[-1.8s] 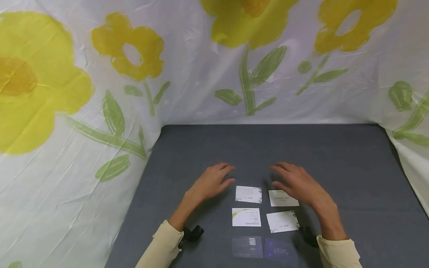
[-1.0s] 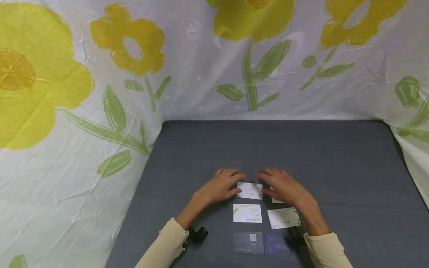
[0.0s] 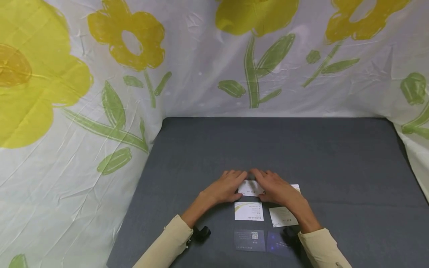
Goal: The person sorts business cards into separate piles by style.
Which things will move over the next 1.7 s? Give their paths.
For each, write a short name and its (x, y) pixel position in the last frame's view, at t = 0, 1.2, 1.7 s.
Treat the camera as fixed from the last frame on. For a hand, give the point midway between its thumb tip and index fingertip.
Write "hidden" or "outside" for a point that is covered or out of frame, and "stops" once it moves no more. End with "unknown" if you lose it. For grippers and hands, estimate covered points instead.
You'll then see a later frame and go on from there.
white business card with leafy corners: (251, 188) (221, 159) (198, 149)
left hand: (241, 186) (210, 159) (188, 150)
right hand: (250, 184) (223, 155) (197, 146)

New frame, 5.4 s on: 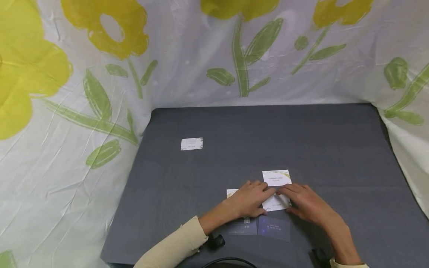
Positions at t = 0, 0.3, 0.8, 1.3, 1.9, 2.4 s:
white business card with leafy corners: (276, 202) (276, 202) (277, 201) (278, 182) (225, 169) (189, 142)
left hand: (267, 202) (266, 200) (266, 195) (267, 177) (217, 165) (184, 140)
right hand: (277, 201) (277, 200) (281, 198) (285, 183) (230, 168) (192, 143)

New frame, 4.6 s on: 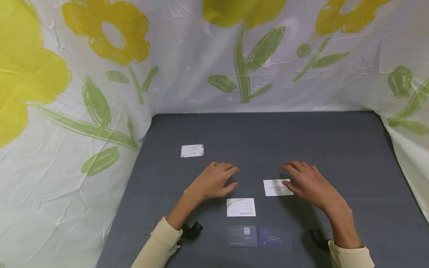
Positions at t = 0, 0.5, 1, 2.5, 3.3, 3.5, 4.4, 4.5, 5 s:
white business card with gold stripe: (241, 207) (241, 207) (241, 207) (253, 189) (248, 185) (243, 176) (223, 151) (222, 149) (220, 147)
left hand: (234, 177) (235, 187) (232, 198) (238, 190) (234, 185) (229, 176) (212, 151) (211, 150) (211, 147)
right hand: (278, 176) (269, 181) (253, 195) (260, 187) (253, 182) (247, 173) (224, 148) (224, 147) (221, 145)

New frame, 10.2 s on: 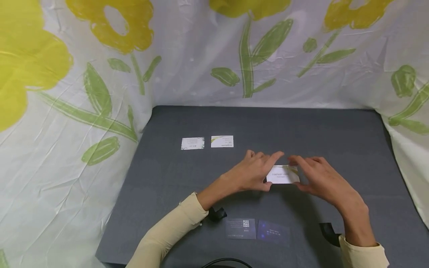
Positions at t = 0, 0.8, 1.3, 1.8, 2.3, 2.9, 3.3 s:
white business card with gold stripe: (283, 174) (273, 171) (251, 166) (231, 165) (226, 165) (221, 142) (221, 140)
left hand: (272, 169) (262, 166) (240, 161) (221, 159) (216, 159) (213, 136) (212, 135)
right hand: (287, 174) (278, 171) (256, 165) (236, 164) (231, 165) (226, 141) (223, 140)

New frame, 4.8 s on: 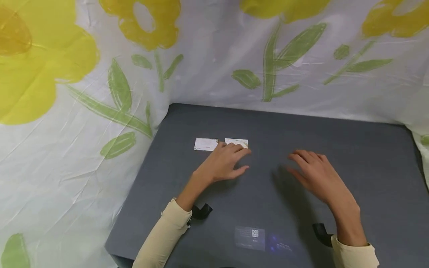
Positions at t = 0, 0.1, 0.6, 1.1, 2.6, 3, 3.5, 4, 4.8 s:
dark blue business card with QR code: (250, 237) (250, 237) (250, 237) (250, 237) (246, 233) (247, 232) (250, 228) (262, 208) (265, 190)
left hand: (245, 160) (247, 166) (249, 171) (249, 177) (243, 229) (243, 227) (246, 223) (255, 202) (257, 184)
right hand: (284, 165) (289, 171) (291, 177) (284, 182) (249, 233) (249, 231) (254, 228) (268, 209) (271, 190)

